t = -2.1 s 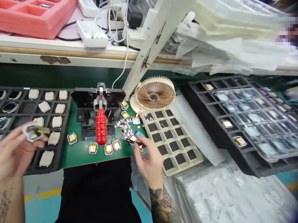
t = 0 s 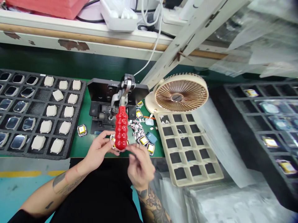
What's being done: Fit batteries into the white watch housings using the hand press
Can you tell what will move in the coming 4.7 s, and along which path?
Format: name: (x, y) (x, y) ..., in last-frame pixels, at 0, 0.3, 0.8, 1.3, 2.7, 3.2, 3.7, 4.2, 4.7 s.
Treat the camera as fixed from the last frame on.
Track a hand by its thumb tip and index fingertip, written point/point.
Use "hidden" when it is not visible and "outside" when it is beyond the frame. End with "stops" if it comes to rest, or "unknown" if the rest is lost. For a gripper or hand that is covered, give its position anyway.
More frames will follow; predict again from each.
white watch housing: (114, 143) (118, 151) (120, 149) (116, 146) (116, 144) (119, 142) (116, 145) (115, 147) (118, 149)
black tweezers: (134, 153) (133, 149) (151, 167) (143, 161) (145, 161) (157, 158) (230, 182) (137, 151) (140, 151)
left hand: (117, 139)/(117, 134) (120, 141)/(122, 139) (124, 145)/(124, 140) (118, 142)/(122, 137) (119, 141)/(121, 133) (120, 137)/(123, 134) (119, 144)/(120, 145) (118, 147)/(119, 145) (121, 149)/(122, 145)
right hand: (132, 153)/(131, 146) (130, 155)/(128, 149) (141, 158)/(139, 148) (130, 154)/(130, 150) (134, 156)/(134, 151) (154, 159)/(151, 160) (213, 160)/(215, 159) (136, 154)/(134, 147) (162, 141)/(159, 134)

